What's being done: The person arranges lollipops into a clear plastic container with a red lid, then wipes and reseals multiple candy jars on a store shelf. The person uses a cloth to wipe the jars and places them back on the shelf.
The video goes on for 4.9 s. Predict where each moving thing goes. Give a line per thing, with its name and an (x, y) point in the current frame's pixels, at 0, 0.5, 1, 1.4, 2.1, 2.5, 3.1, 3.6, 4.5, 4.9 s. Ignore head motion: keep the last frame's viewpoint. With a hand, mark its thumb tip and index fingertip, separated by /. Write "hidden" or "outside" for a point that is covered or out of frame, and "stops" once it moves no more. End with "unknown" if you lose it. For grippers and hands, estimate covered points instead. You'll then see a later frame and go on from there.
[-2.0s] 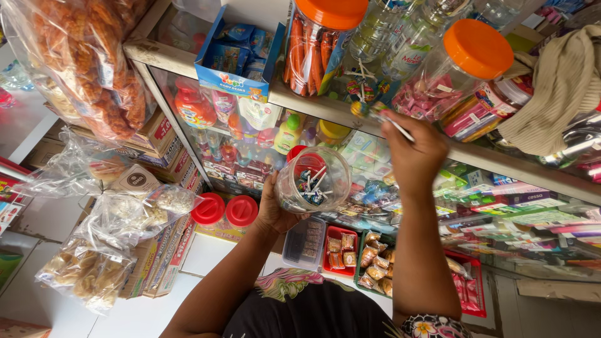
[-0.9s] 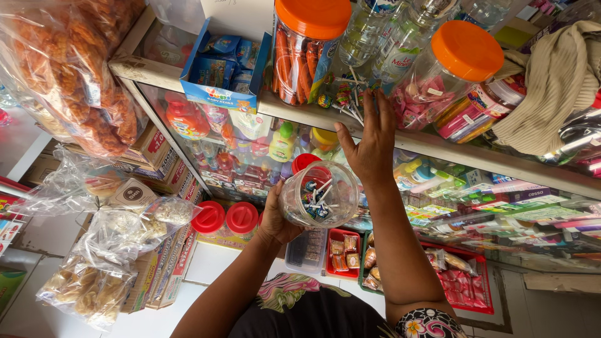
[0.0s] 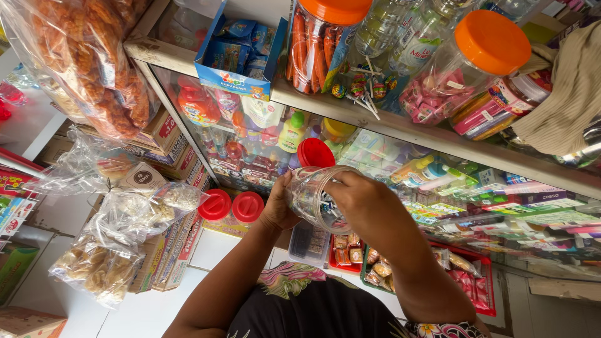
clear plastic jar: (319, 197) (320, 201) (326, 205) (311, 193) (303, 165) (313, 166) (322, 160) (326, 160) (329, 171) (332, 192)
red jar lid: (316, 155) (316, 157) (316, 158) (306, 159) (314, 164) (318, 164) (324, 159) (324, 160) (333, 165) (357, 168)
beige ribbed cloth: (568, 94) (568, 94) (568, 94) (568, 94) (568, 94) (568, 94) (568, 94) (568, 94) (585, 73) (578, 85)
left hand: (288, 170)/(316, 169) (289, 175)/(317, 173) (292, 178)/(319, 177) (273, 173)/(311, 170) (273, 165)/(317, 164) (276, 164)/(319, 166) (286, 158)/(327, 158) (288, 157)/(325, 158) (293, 164)/(332, 167) (308, 169)/(340, 172)
right hand: (340, 201)/(327, 190) (327, 204)/(311, 191) (322, 209)/(316, 201) (341, 205)/(331, 194) (380, 85)/(376, 75) (374, 98)/(376, 82) (373, 102)/(377, 89) (381, 88)/(387, 89) (600, 47)/outside (376, 204)/(367, 150)

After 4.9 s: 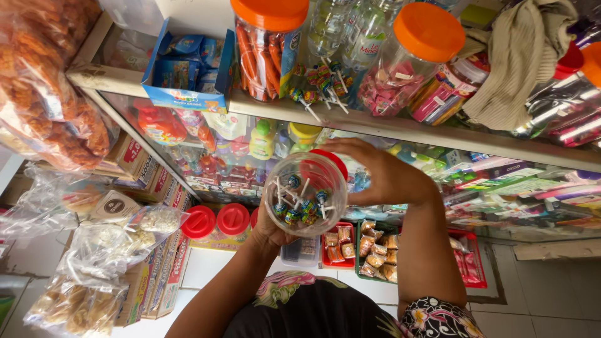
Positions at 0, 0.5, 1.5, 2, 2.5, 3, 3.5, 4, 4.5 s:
clear plastic jar: (304, 195) (309, 188) (294, 183) (285, 179) (286, 179) (293, 178) (292, 183) (289, 185) (283, 179)
red jar lid: (326, 168) (346, 159) (311, 168) (299, 159) (301, 160) (310, 161) (310, 168) (301, 169) (294, 162)
wrapped lollipop: (297, 94) (297, 94) (297, 94) (297, 94) (298, 92) (335, 113) (322, 128) (299, 132) (290, 114)
left hand: (278, 175)/(311, 174) (271, 175)/(310, 175) (263, 175)/(292, 172) (250, 174)/(285, 171) (250, 171)/(284, 166) (258, 170)/(288, 165) (260, 175)/(289, 172) (262, 180)/(292, 176) (252, 175)/(283, 170)
right hand: (346, 202)/(329, 150) (345, 188)/(330, 141) (294, 193)/(296, 138) (315, 115)/(314, 109) (309, 116)/(314, 101) (315, 134)/(316, 126) (300, 146)/(303, 140) (287, 151)/(291, 140) (326, 93)/(334, 93)

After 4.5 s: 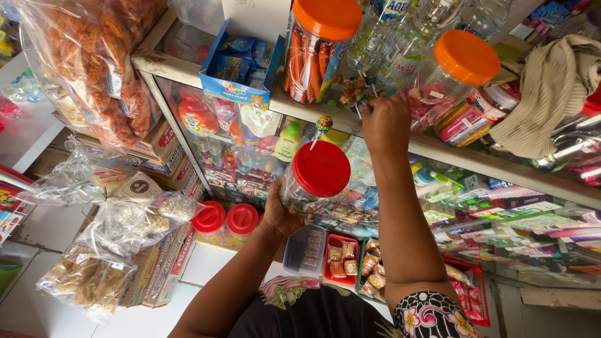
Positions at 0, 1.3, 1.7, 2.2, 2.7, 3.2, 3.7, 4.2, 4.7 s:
clear plastic jar: (308, 184) (311, 189) (307, 185) (309, 182) (309, 179) (310, 187) (296, 183) (301, 178) (304, 180)
red jar lid: (321, 169) (327, 175) (320, 170) (322, 167) (320, 160) (325, 171) (304, 166) (311, 160) (314, 162)
wrapped lollipop: (324, 124) (336, 135) (325, 127) (327, 123) (320, 115) (334, 130) (303, 123) (313, 116) (313, 119)
wrapped lollipop: hidden (355, 138) (343, 127) (345, 123) (337, 114) (350, 129) (319, 121) (329, 113) (330, 115)
wrapped lollipop: hidden hidden hidden hidden (410, 128) (369, 140) (333, 131) (343, 123) (344, 125)
left hand: (280, 176)/(309, 175) (287, 176)/(314, 177) (278, 173)/(305, 172) (279, 173)/(309, 173) (283, 169)/(311, 170) (284, 175)/(312, 174) (268, 173)/(297, 169) (271, 172)/(301, 171) (275, 172)/(306, 171)
right hand: (363, 108)/(371, 109) (346, 143)/(353, 135) (363, 134)/(360, 126) (387, 97)/(386, 96) (384, 131)/(378, 128) (348, 152)/(353, 146) (357, 130)/(359, 123) (372, 102)/(377, 99) (356, 146)/(360, 139)

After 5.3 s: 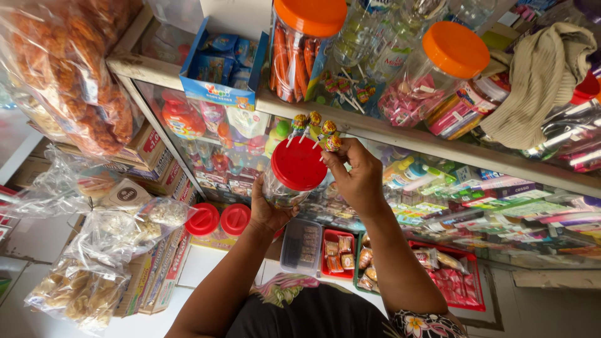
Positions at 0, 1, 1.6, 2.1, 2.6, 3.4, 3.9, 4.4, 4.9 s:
red jar lid: (300, 163) (295, 149) (307, 156) (295, 158) (294, 153) (305, 157) (291, 156) (299, 157) (303, 156)
wrapped lollipop: (300, 122) (289, 105) (306, 111) (291, 116) (291, 111) (308, 120) (286, 116) (300, 115) (306, 114)
wrapped lollipop: (315, 118) (304, 100) (321, 107) (305, 111) (305, 105) (321, 113) (300, 108) (314, 109) (319, 108)
wrapped lollipop: (329, 128) (321, 107) (336, 115) (320, 118) (320, 111) (335, 118) (315, 113) (327, 115) (333, 115)
wrapped lollipop: (332, 143) (330, 119) (344, 129) (331, 130) (332, 124) (345, 131) (326, 126) (340, 127) (344, 128)
wrapped lollipop: hidden (386, 92) (347, 151) (328, 143) (331, 138) (343, 144) (324, 139) (338, 141) (344, 141)
wrapped lollipop: hidden hidden hidden hidden hidden (338, 161) (316, 151) (329, 151) (335, 151)
left hand: (260, 173)/(289, 170) (255, 169)/(283, 166) (264, 171)/(291, 166) (255, 174)/(281, 168) (252, 171)/(279, 166) (257, 172)/(281, 165) (249, 174)/(275, 167) (254, 174)/(281, 169) (256, 173)/(283, 167)
right hand: (326, 152)/(331, 146) (360, 111)/(363, 114) (333, 159)/(337, 153) (353, 123)/(358, 123) (364, 98)/(363, 88) (322, 165)/(329, 163) (332, 160)/(332, 157) (353, 84)/(351, 81) (403, 118)/(404, 98)

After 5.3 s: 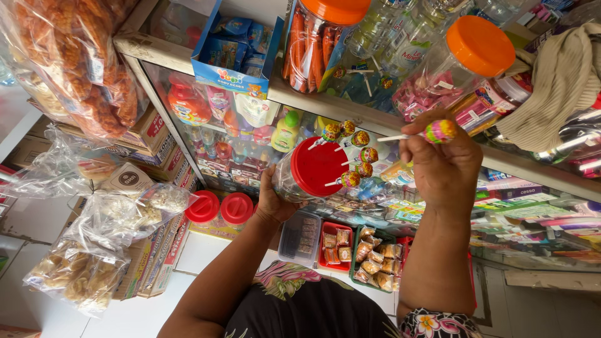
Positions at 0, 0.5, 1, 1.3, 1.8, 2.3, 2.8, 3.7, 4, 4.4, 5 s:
red jar lid: (319, 167) (327, 171) (329, 169) (331, 167) (328, 168) (314, 163) (308, 162) (313, 157) (320, 159) (327, 163) (314, 168)
wrapped lollipop: (331, 132) (345, 139) (349, 138) (353, 135) (345, 135) (322, 124) (312, 122) (320, 119) (332, 122) (347, 133) (333, 138)
wrapped lollipop: (347, 128) (359, 135) (363, 133) (366, 130) (361, 129) (340, 119) (330, 117) (337, 112) (345, 114) (358, 122) (341, 131)
wrapped lollipop: (361, 139) hidden hidden hidden hidden (353, 128) (346, 127) (351, 120) (358, 123) (369, 131) (353, 139)
wrapped lollipop: (369, 155) hidden hidden hidden hidden (361, 144) (355, 144) (363, 137) (369, 137) (379, 145) (362, 151)
wrapped lollipop: (364, 169) hidden hidden hidden hidden (360, 157) (352, 158) (360, 150) (370, 154) (380, 159) (363, 164)
wrapped lollipop: (350, 179) (361, 185) (365, 184) (371, 183) (359, 174) (348, 166) (337, 168) (350, 161) hidden hidden hidden
wrapped lollipop: (439, 131) (377, 163) (368, 161) (362, 159) (351, 150) (344, 144) (333, 144) (343, 138) (352, 138) (367, 148) (347, 151)
wrapped lollipop: hidden hidden hidden hidden hidden hidden hidden (414, 147) (343, 172) (336, 170) (323, 143)
left hand: (271, 163)/(300, 160) (273, 167)/(300, 165) (270, 166)/(296, 163) (271, 166)/(295, 162) (269, 168)/(293, 165) (264, 168)/(290, 164) (262, 166)/(291, 162) (261, 166)/(287, 160) (266, 167)/(291, 162) (268, 168)/(291, 161) (268, 179)/(290, 175)
right hand: (416, 141)/(420, 130) (356, 171)/(352, 161) (353, 169)/(354, 161) (351, 169)/(353, 158) (342, 171)/(345, 170) (389, 122)/(384, 117) (374, 95)/(374, 83) (384, 143)/(401, 126) (327, 170)/(335, 151) (320, 169)/(327, 161) (306, 164)/(304, 159)

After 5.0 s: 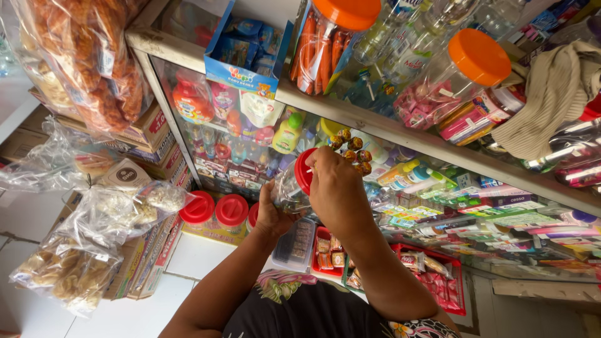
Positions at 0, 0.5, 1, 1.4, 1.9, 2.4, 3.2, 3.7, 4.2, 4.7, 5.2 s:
clear plastic jar: (296, 184) (292, 173) (296, 172) (304, 173) (305, 174) (304, 178) (307, 177) (328, 173) (339, 175) (340, 170) (323, 167)
red jar lid: (316, 171) (309, 157) (313, 156) (324, 159) (324, 160) (323, 164) (326, 163) (343, 161) (349, 167) (356, 162) (352, 155)
wrapped lollipop: (336, 142) (316, 119) (320, 118) (335, 121) (338, 120) (336, 125) (334, 120) (355, 114) (354, 121) (362, 115) (379, 113)
wrapped lollipop: (344, 135) (328, 112) (334, 110) (348, 114) (351, 115) (352, 119) (348, 119) (370, 111) (371, 114) (382, 108) (386, 110)
wrapped lollipop: (356, 144) (341, 120) (349, 116) (358, 126) (356, 130) (363, 129) (356, 131) (385, 121) (379, 132) (398, 122) (397, 116)
wrapped lollipop: (364, 156) (351, 133) (360, 132) (369, 139) (370, 138) (371, 144) (366, 143) (393, 138) (394, 147) (414, 137) (405, 130)
wrapped lollipop: (364, 168) (351, 146) (361, 146) (374, 152) (372, 151) (371, 159) (369, 156) (394, 152) (398, 164) (416, 156) (406, 144)
wrapped lollipop: hidden (340, 152) (350, 155) (360, 158) (359, 157) (357, 165) (356, 159) (378, 156) (379, 173) (398, 164) (402, 158)
wrapped lollipop: (349, 155) (334, 134) (339, 133) (355, 139) (352, 143) (353, 145) (351, 143) (375, 136) (371, 149) (388, 140) (385, 141)
wrapped lollipop: (328, 145) (320, 133) (322, 137) (339, 138) (337, 136) (335, 142) (336, 136) (356, 129) (352, 145) (359, 138) (376, 124)
left hand: (271, 180)/(292, 176) (261, 168)/(288, 165) (264, 167)/(292, 161) (273, 167)/(299, 165) (274, 168)/(302, 166) (275, 168)/(302, 167) (283, 170)/(309, 174) (331, 213)/(305, 145) (340, 199)/(331, 140) (333, 213)/(326, 141) (286, 175)/(305, 152)
right hand: (313, 164)/(312, 160) (363, 136)/(373, 110) (295, 188)/(330, 140) (309, 184)/(336, 144) (311, 185)/(338, 143) (308, 186)/(333, 145) (312, 187)/(336, 148) (328, 185)/(359, 138) (330, 192)/(356, 147) (342, 190)/(370, 138) (334, 177)/(366, 136)

